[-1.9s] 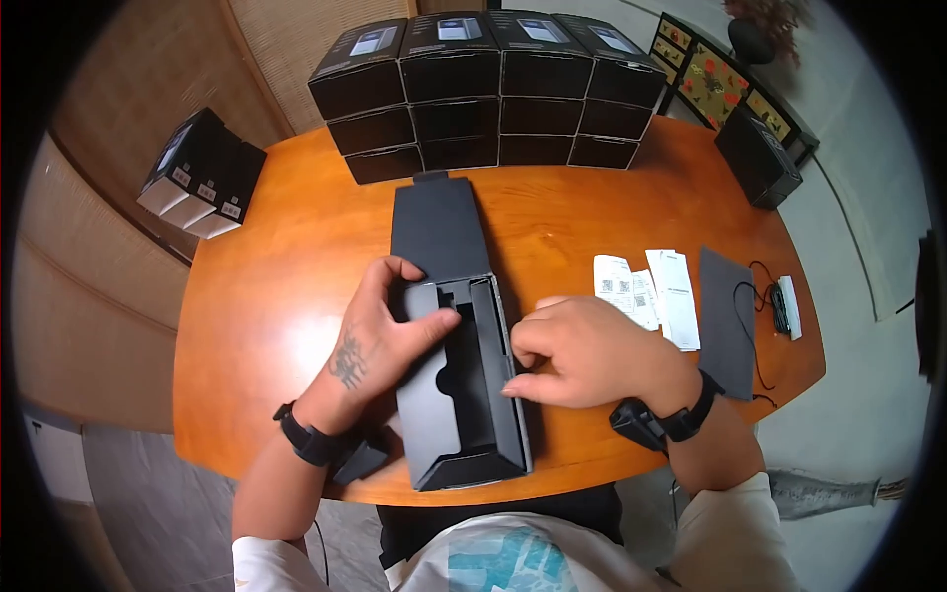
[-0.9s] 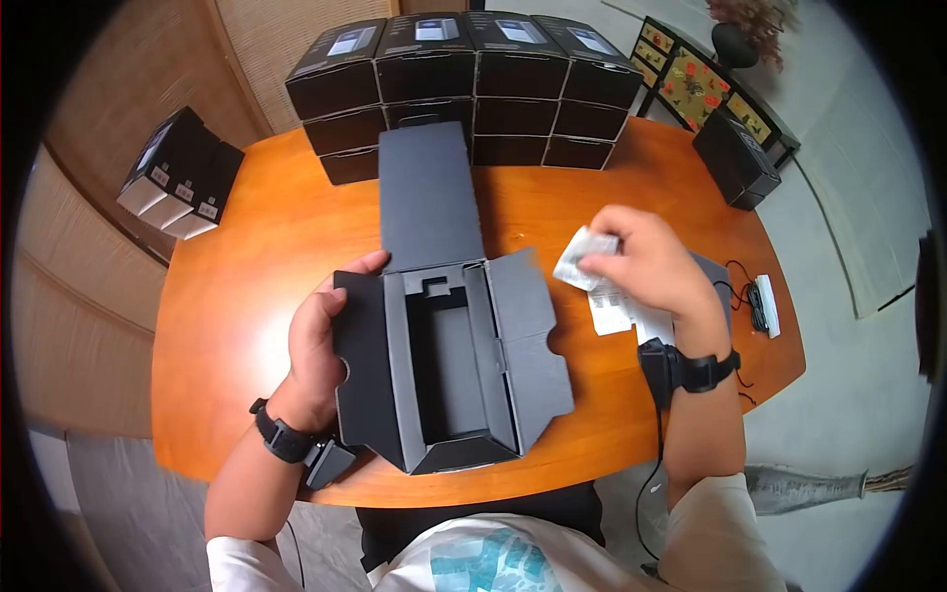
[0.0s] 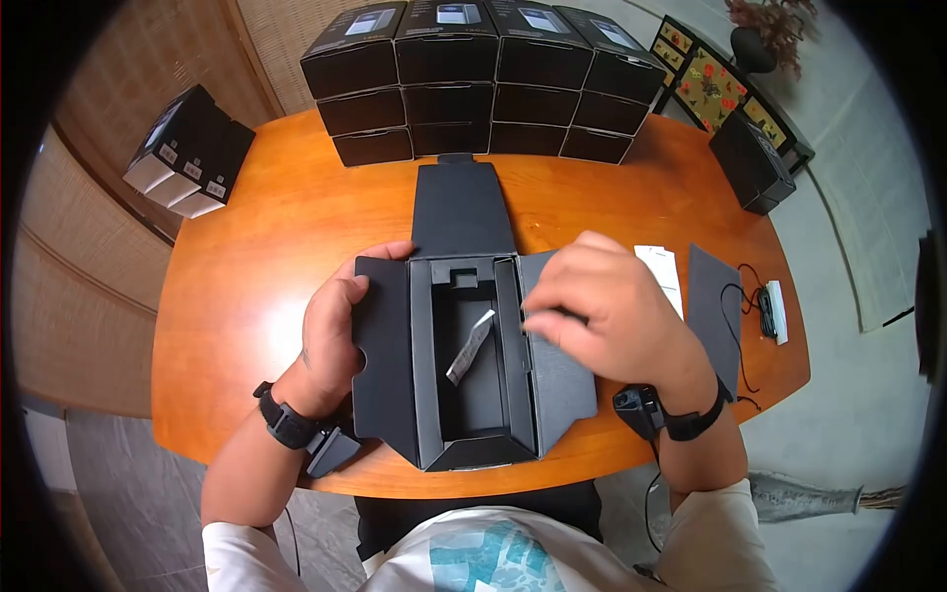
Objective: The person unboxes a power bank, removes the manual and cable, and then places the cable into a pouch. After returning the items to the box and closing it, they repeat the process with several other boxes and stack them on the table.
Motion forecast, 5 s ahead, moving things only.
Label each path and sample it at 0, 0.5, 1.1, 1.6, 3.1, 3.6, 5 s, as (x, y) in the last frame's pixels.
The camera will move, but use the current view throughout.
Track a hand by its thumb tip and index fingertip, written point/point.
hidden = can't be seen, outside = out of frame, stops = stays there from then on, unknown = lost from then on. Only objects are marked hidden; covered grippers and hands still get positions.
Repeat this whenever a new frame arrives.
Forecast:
long white manual: (661, 275) (659, 290) (658, 299) (588, 296) (479, 379) stops
coiled black cable: (767, 311) (767, 311) (767, 311) (767, 311) (776, 309) (772, 320) (823, 343)
gray drawstring pouch: (715, 315) (715, 315) (715, 315) (715, 315) (715, 315) (715, 315) (758, 327)
left hand: (358, 278)/(407, 248) (361, 280)/(410, 253) (362, 282)/(409, 254) (361, 279)/(409, 256) (377, 311)/(405, 268) (379, 312)/(409, 275) (391, 306)/(409, 271)
right hand: (532, 335)/(531, 308) (572, 309)/(575, 283) (655, 277)/(668, 242) (607, 232)/(611, 182) (770, 319)/(776, 312) (770, 334)/(772, 329) (804, 319)/(806, 311)

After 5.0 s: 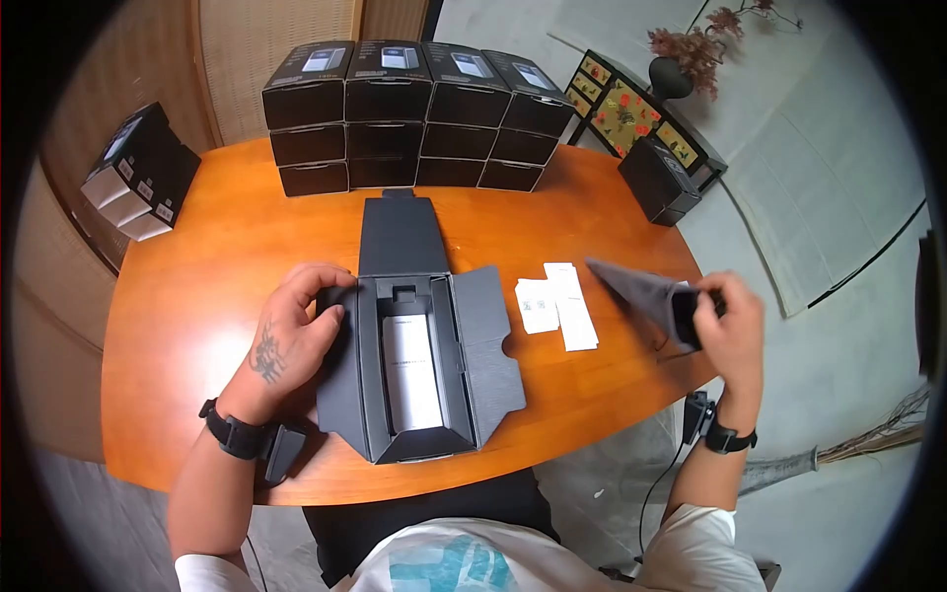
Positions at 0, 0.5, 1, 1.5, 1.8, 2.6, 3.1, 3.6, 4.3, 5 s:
black inner box with robot drawing: (414, 366) (399, 391) stops
coiled black cable: (715, 302) (627, 305) (275, 315) hidden hidden hidden hidden hidden hidden hidden
gray drawstring pouch: (651, 299) (290, 338) (298, 304) (234, 272) (220, 272) (225, 205) (275, 283) (300, 299) (343, 279) (335, 285)
left hand: (333, 316)/(347, 285) (330, 331)/(287, 231) (316, 294)/(295, 259) (220, 255)/(231, 252) (208, 274)/(195, 247) (207, 267)/(230, 221) (220, 265)/(245, 219) (219, 276)/(229, 268) (277, 321)/(322, 257) (261, 279)/(272, 272)
right hand: (705, 297)/(705, 290) (370, 356)/(337, 337) (334, 309)/(307, 304) (240, 282)/(254, 260) (235, 293)/(255, 269) (225, 232)/(229, 219) (284, 217)/(261, 203) (370, 210)/(320, 165) (352, 254)/(356, 220) (326, 277)/(331, 217)

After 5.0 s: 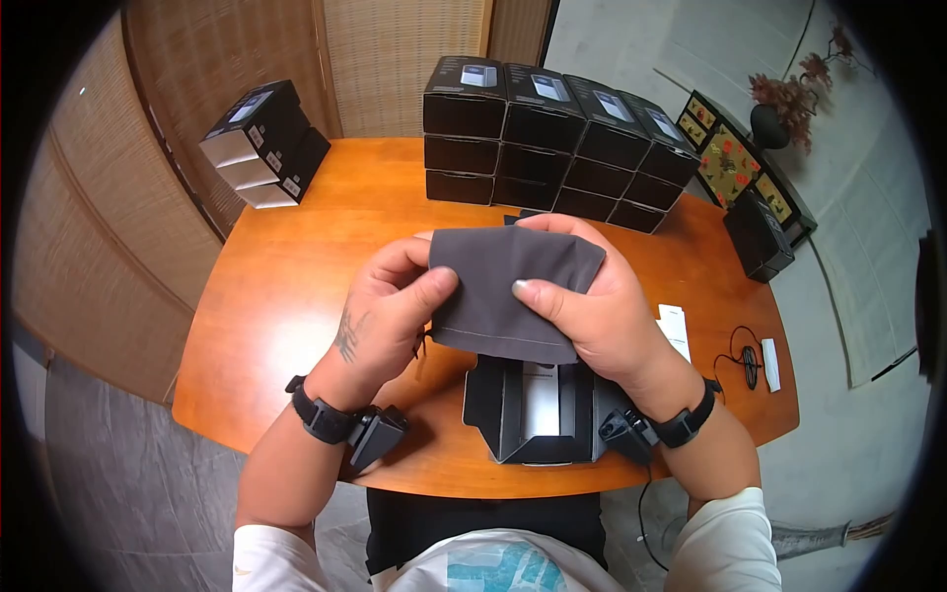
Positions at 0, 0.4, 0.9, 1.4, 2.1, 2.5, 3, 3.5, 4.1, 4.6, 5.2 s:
black inner box with robot drawing: (542, 397) (542, 397) (542, 397) (542, 397) (542, 397) (545, 376) (543, 379) (543, 379) (543, 379) (543, 381) (534, 377)
gray drawstring pouch: (511, 293) (501, 291) (487, 287) (483, 247) (529, 307) (619, 324) (546, 375) (546, 376) (542, 383) (540, 401) hidden
left hand: (448, 274)/(457, 269) (434, 251)/(456, 229) (437, 262)/(473, 258) (480, 296)/(471, 216) (499, 347)/(501, 244) (489, 318)/(499, 292) (482, 321)/(490, 292) (490, 317)/(475, 275) (486, 319)/(476, 271) (488, 305)/(482, 264) (510, 324)/(483, 254)
right hand: (518, 285)/(518, 232) (521, 283)/(524, 219) (519, 282)/(509, 236) (520, 286)/(522, 198) (522, 312)/(518, 233) (621, 321)/(610, 272) (555, 368)/(549, 329) (558, 368)/(551, 329) (553, 356)/(547, 336) (545, 392)/(541, 372) (552, 396)/(549, 367)

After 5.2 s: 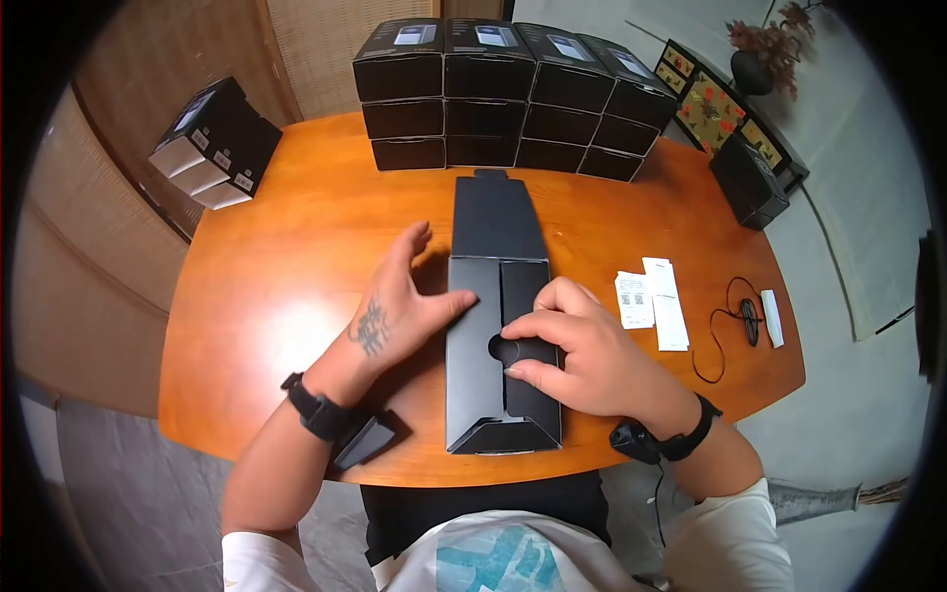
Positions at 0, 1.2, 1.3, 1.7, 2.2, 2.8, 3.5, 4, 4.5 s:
black inner box with robot drawing: (500, 352) (474, 349) (474, 347) (470, 347) (505, 305) (497, 295) (519, 296) (529, 286) (521, 292)
black power bank box sleeve: (195, 121) (195, 121) (195, 121) (195, 121) (195, 121) (195, 121) (368, 250) (343, 281) (375, 251)
left hand: (468, 296)/(433, 221) (392, 314)/(443, 304) (399, 309)/(439, 301) (423, 307)/(444, 284) (294, 200)/(305, 188) (171, 136)/(185, 124) (441, 397)/(415, 298) (327, 225)/(326, 203) (309, 219)/(316, 201)
right hand: (520, 373)/(513, 341) (524, 447)/(497, 415) (516, 446)/(490, 418) (487, 433)/(443, 412) (532, 416)/(520, 385) (529, 405)/(518, 382) (560, 381)/(529, 315) (572, 363)/(552, 285) (551, 375)/(535, 297)

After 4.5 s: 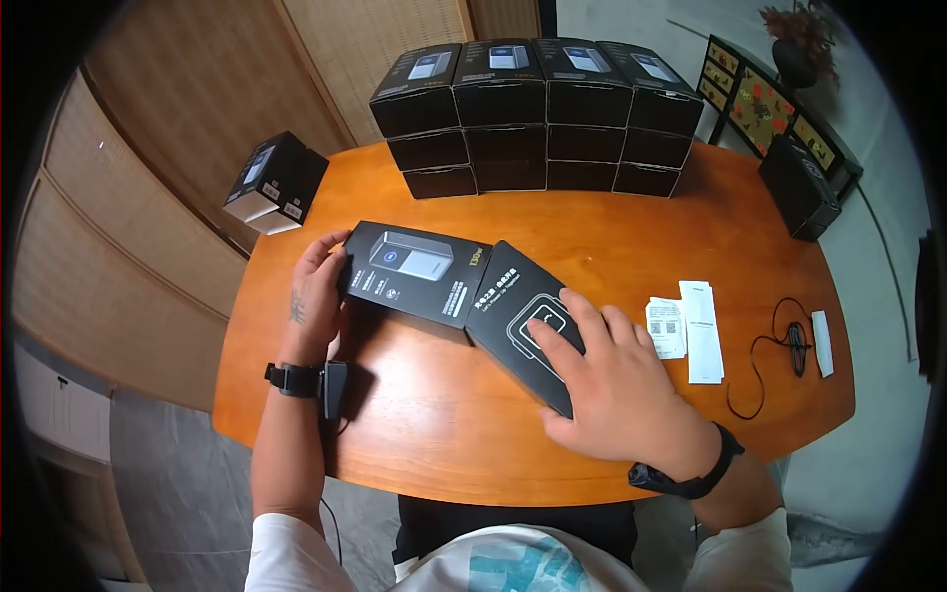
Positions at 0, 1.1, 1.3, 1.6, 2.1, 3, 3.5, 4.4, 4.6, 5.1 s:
black power bank box sleeve: (414, 275) (518, 323) (529, 326) (511, 316) (498, 250) (646, 47) (653, 51) stops
black inner box with robot drawing: (805, 179) (805, 179) (805, 179) (805, 179) (805, 179) (805, 179) (804, 179) (778, 193) (604, 274) (509, 323)
left hand: (342, 250)/(350, 233) (450, 322)/(458, 263) (457, 317)/(459, 264) (443, 293)/(448, 262) (372, 253)/(414, 248) (384, 254)/(414, 249) (386, 259)/(416, 254) (413, 275)/(428, 262) (429, 300)/(429, 250) (436, 344)/(445, 275)
right hand: (557, 407)/(541, 329) (537, 386)/(560, 286) (561, 434)/(568, 324) (531, 399)/(528, 315) (590, 263)/(548, 218) (630, 45)/(668, 35) (829, 163)/(842, 178) (813, 215)/(829, 179) (660, 338)/(687, 243) (512, 425)/(523, 330)

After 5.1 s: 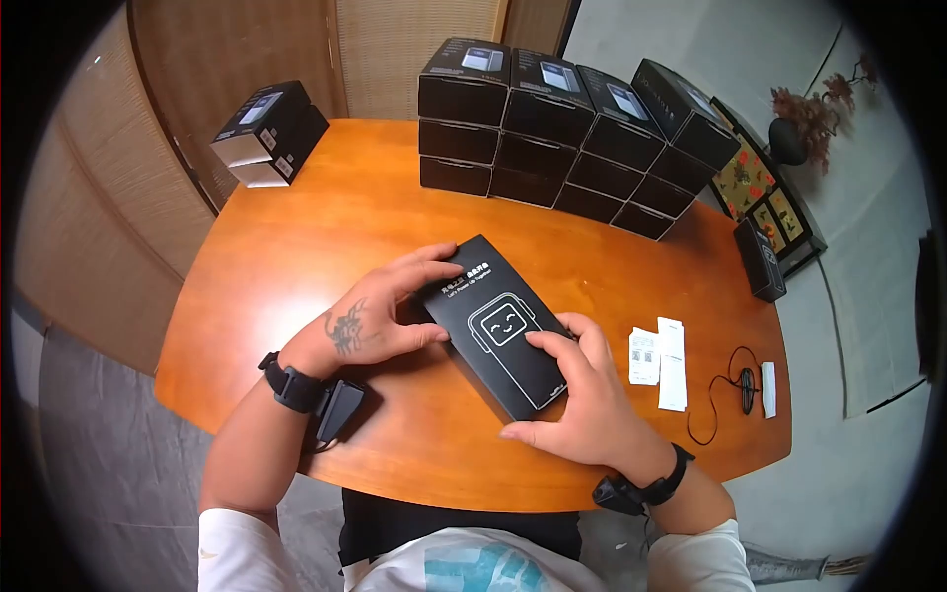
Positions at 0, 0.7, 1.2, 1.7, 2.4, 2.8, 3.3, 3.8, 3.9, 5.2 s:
black inner box with robot drawing: (496, 329) (504, 376) (505, 394) (503, 390) (499, 397) (473, 399) (467, 380) (498, 391) stops
small white printed card: (644, 357) (644, 357) (644, 357) (644, 357) (644, 357) (644, 357) (635, 353) (543, 388) (510, 419) (517, 417)
left hand: (439, 338)/(459, 270) (439, 283)/(443, 287) (437, 315)/(466, 298) (451, 316)/(469, 291) (483, 342)/(465, 276) (483, 345)/(476, 289) (422, 286)/(450, 285) (437, 290)/(470, 291) (445, 291)/(477, 292) (450, 296)/(479, 300)
right hand: (509, 429)/(535, 338) (567, 368)/(560, 329) (557, 426)/(565, 386) (539, 442)/(539, 398) (525, 397)/(564, 356) (569, 374)/(579, 337) (638, 366)/(643, 336) (549, 400)/(555, 360) (518, 430)/(510, 384) (670, 331)/(677, 306)

